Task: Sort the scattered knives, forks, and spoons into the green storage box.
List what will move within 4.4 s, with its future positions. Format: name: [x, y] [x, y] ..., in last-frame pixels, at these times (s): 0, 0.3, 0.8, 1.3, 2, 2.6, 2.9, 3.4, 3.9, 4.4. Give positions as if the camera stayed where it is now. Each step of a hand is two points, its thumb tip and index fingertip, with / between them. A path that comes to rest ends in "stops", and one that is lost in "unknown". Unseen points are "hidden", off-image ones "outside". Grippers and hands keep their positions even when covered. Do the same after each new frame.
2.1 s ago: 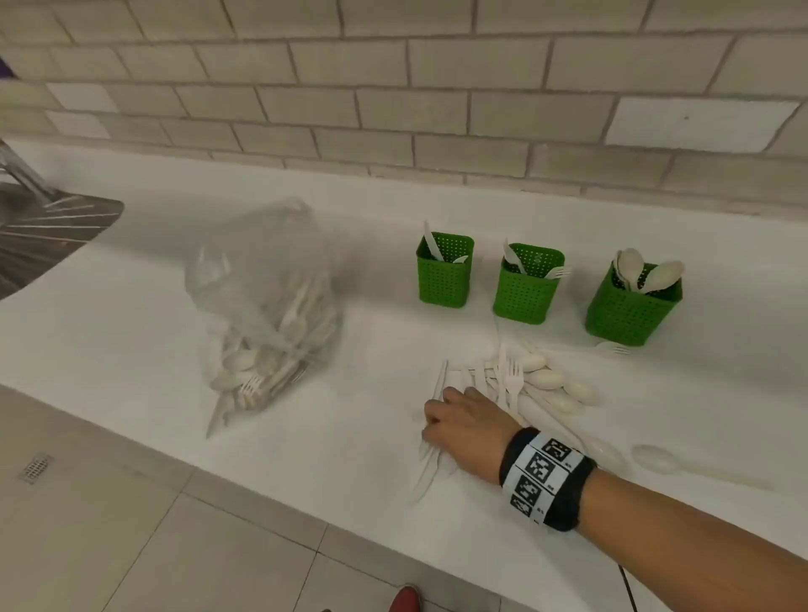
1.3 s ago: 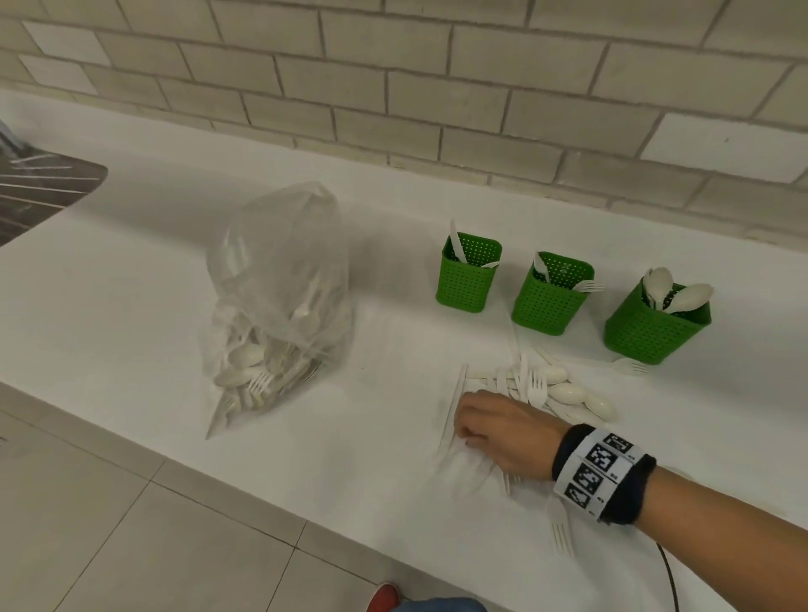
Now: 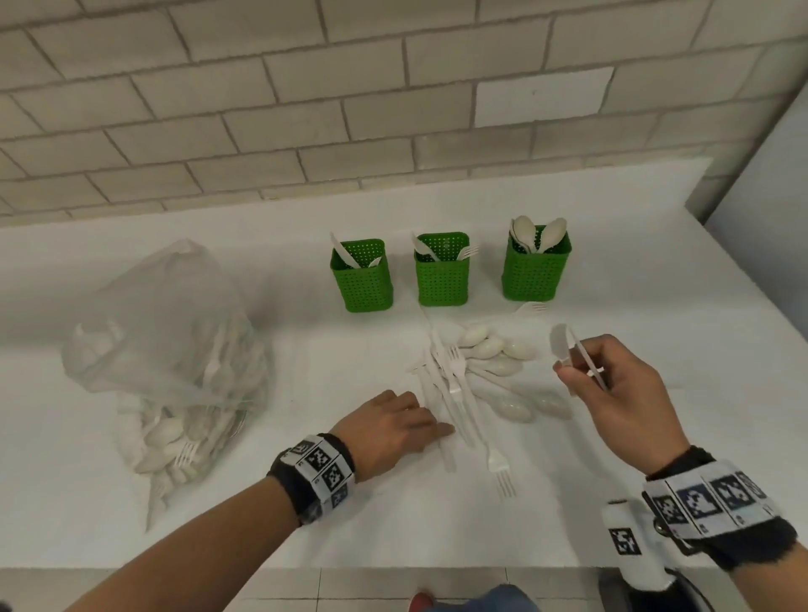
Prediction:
bunch of white plastic knives: [578, 356] [590, 365] [581, 374] [579, 378] [585, 399] [510, 280] [395, 192] [362, 214] [375, 250] [375, 250]
white plastic knife: [441, 435] [450, 439] [447, 434] [425, 393] [302, 189] [348, 253] stops
left hand: [417, 444]/[446, 431] [413, 445]/[432, 451] [422, 423]/[442, 417] [446, 415]/[409, 411] [321, 200]/[327, 210] [354, 215]/[337, 202] [315, 307]/[310, 296] [298, 417]/[300, 403] [360, 404]/[372, 391] [451, 399]/[437, 405]
right hand: [558, 368]/[570, 371] [572, 376]/[580, 379] [564, 387]/[570, 385] [562, 390]/[572, 391] [562, 402]/[565, 383] [491, 290]/[477, 282] [383, 209]/[376, 199] [350, 208]/[345, 201] [403, 224]/[384, 204] [623, 439]/[606, 426]

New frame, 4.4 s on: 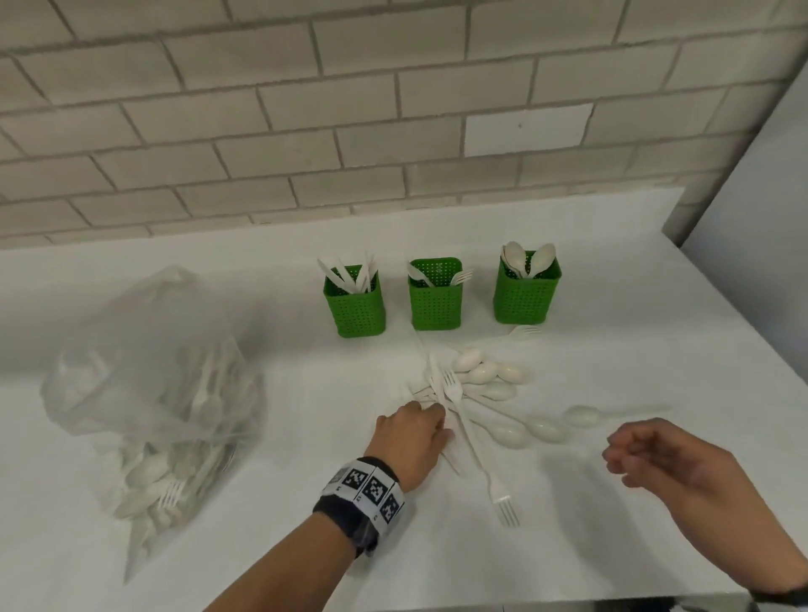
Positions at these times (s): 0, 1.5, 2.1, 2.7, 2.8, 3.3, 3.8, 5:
white plastic knife: [437, 394] [423, 399] [420, 381] [334, 223] [339, 236] [350, 276] stops
bunch of white plastic forks: [457, 406] [457, 406] [457, 406] [457, 406] [457, 406] [457, 406] [418, 426] [418, 423]
left hand: [449, 426]/[435, 432] [431, 406]/[431, 404] [429, 377]/[432, 367] [344, 210]/[363, 225] [351, 228]/[365, 241] [392, 340]/[393, 323] [355, 461]/[390, 444] [419, 435]/[399, 439]
right hand: [626, 466]/[610, 454] [644, 511]/[631, 501] [620, 501]/[608, 497] [597, 478]/[584, 468] [608, 480]/[593, 473] [590, 478]/[574, 472] [573, 495]/[557, 493] [504, 456]/[466, 452]

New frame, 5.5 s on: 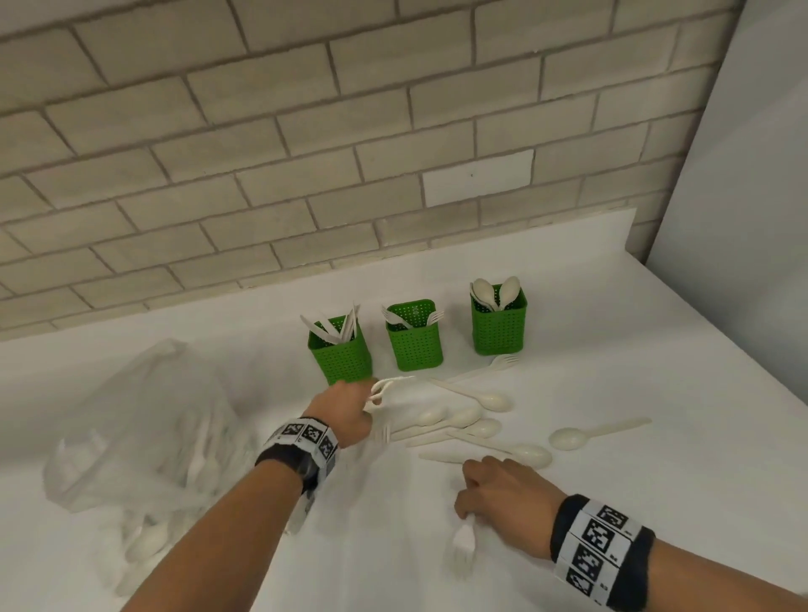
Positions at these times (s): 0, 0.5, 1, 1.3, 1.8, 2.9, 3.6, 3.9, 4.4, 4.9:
bunch of white plastic forks: [381, 391] [395, 406] [366, 378] [357, 441] [334, 434] [418, 314] stops
white plastic fork: [467, 530] [467, 521] [463, 483] [428, 295] [395, 321] hidden hidden hidden hidden hidden
white plastic fork: [487, 366] [487, 366] [487, 366] [487, 366] [487, 366] [487, 366] [482, 369] [481, 374] [469, 258] [424, 310]
left hand: [364, 414]/[379, 400] [380, 406]/[387, 405] [367, 395]/[366, 400] [369, 455]/[362, 425] [342, 453]/[356, 429] [386, 245]/[399, 251] [373, 313]/[377, 308] [340, 438]/[351, 430] [333, 482]/[350, 475] [330, 491]/[341, 490]
right hand: [488, 500]/[457, 505] [473, 512]/[459, 499] [459, 498]/[454, 495] [424, 299]/[427, 296] [415, 328]/[409, 310] [565, 430]/[554, 425] [525, 365]/[496, 355] [514, 365]/[502, 365] [462, 253]/[460, 258] [430, 299]/[423, 295]

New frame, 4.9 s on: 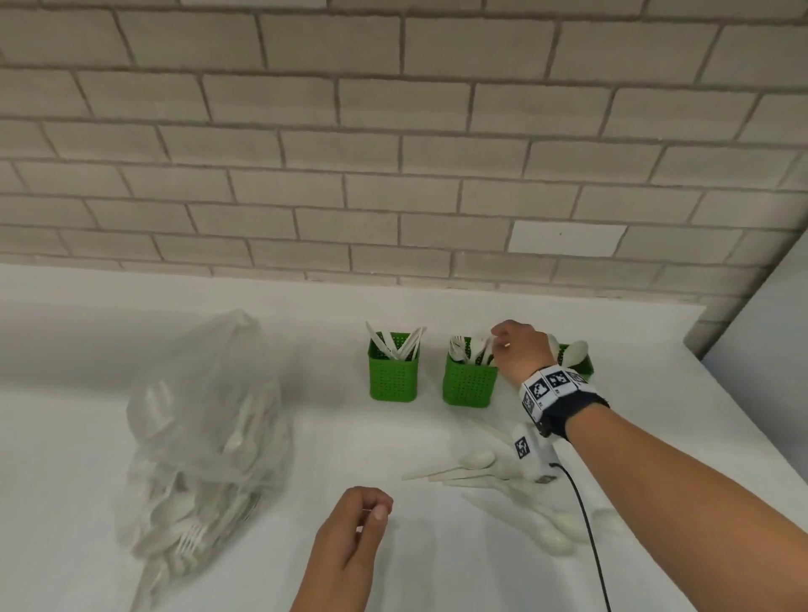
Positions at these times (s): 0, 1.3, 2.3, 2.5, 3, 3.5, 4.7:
bunch of white plastic spoons: [470, 472] [501, 438] [544, 460] [539, 466] [543, 449] [588, 330] [561, 353]
small bunch of white plastic spoons: [530, 520] [530, 520] [530, 520] [530, 520] [530, 520] [530, 520] [541, 464]
white plastic spoon: [644, 524] [644, 524] [644, 524] [644, 524] [644, 524] [644, 524] [620, 541]
left hand: [383, 509]/[395, 512] [481, 454]/[480, 451] [556, 482]/[554, 495] [579, 491]/[576, 462] [558, 478]/[561, 414] [483, 493]/[480, 465] [526, 470]/[528, 457]
right hand: [502, 341]/[493, 336] [603, 531]/[602, 500] [564, 441]/[566, 397] [550, 439]/[541, 404] [561, 445]/[544, 423] [622, 310]/[607, 294] [660, 537]/[625, 519]

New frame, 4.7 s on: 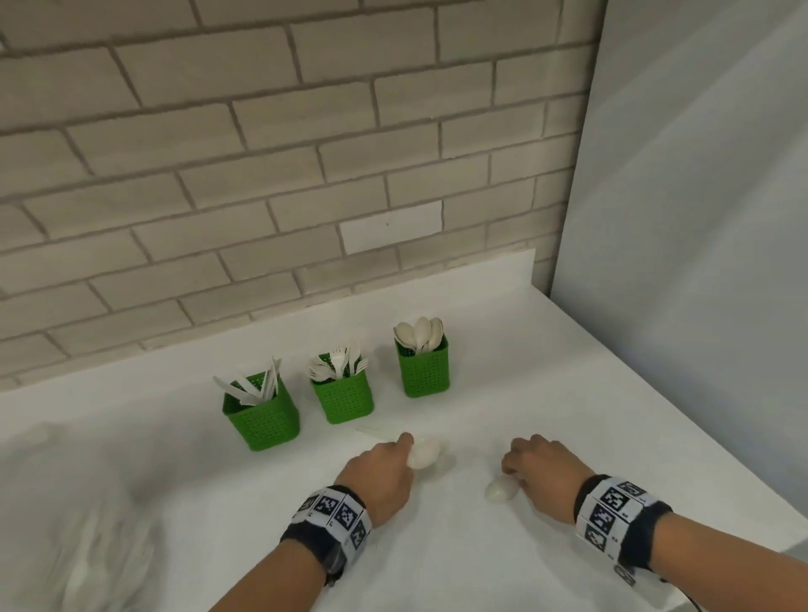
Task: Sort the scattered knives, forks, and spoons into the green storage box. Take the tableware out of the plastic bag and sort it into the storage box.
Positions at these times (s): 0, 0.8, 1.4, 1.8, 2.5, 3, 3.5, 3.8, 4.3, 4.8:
clear plastic bag of cutlery: [73, 527] [73, 527] [73, 527] [73, 527] [73, 527] [73, 527] [73, 527] [73, 527] [73, 527] outside
small bunch of white plastic spoons: [417, 453] [387, 426] [323, 450] [326, 439] [346, 375] [396, 282] [415, 333] [415, 333] [415, 333] hidden
white plastic spoon: [511, 486] [457, 459] [419, 304] [399, 341] hidden hidden hidden hidden hidden hidden
left hand: [405, 464]/[407, 449] [393, 448]/[390, 446] [329, 456]/[335, 457] [335, 442]/[350, 451] [364, 384]/[363, 400] [405, 287]/[405, 296] [426, 309]/[387, 300] [426, 346]/[408, 318] [65, 532]/[78, 504] outside
right hand: [533, 470]/[507, 466] [472, 468]/[453, 444] [419, 309]/[417, 288] [356, 410]/[348, 391] [423, 309]/[417, 300] [519, 413]/[510, 392] [540, 431]/[529, 422] [503, 446]/[490, 435] [352, 531]/[314, 526] outside/[25, 477]

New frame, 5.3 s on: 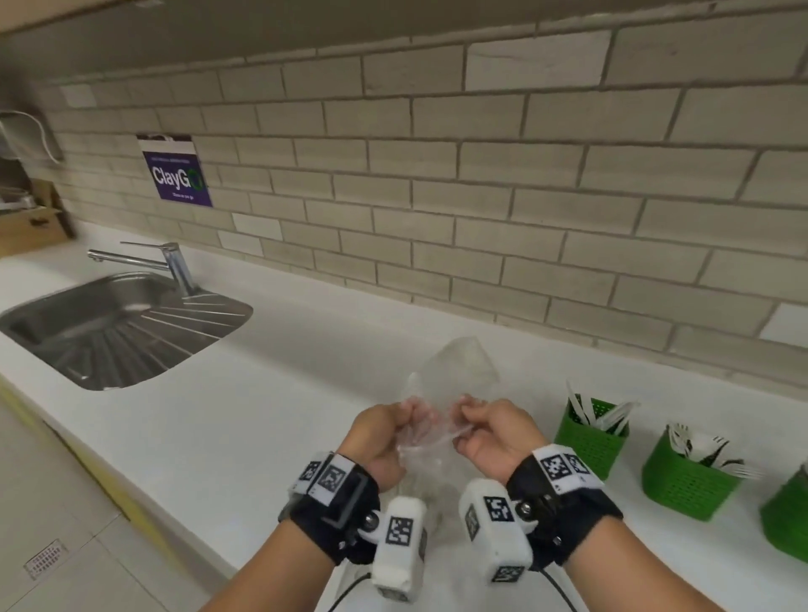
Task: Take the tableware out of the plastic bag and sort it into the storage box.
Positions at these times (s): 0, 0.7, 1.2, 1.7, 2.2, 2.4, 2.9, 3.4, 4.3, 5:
clear plastic bag of cutlery: [439, 442] [458, 464] [447, 445] [479, 510] [487, 543] [510, 518] [501, 566] [490, 575] [494, 572] [488, 565]
left hand: [415, 408]/[426, 403] [397, 418]/[410, 422] [413, 400]/[412, 392] [379, 431]/[379, 444] [439, 512]/[449, 500] [433, 490]/[459, 461] [407, 480]/[414, 492] [421, 556]/[452, 540] outside/[457, 536] outside/[429, 483]
right hand: [458, 414]/[460, 400] [535, 438]/[544, 426] [533, 436]/[540, 418] [568, 458]/[591, 438] [549, 471]/[539, 464] [597, 459]/[571, 445] [591, 503]/[593, 489] [530, 572]/[488, 552] [522, 597]/[497, 543] outside/[495, 496]

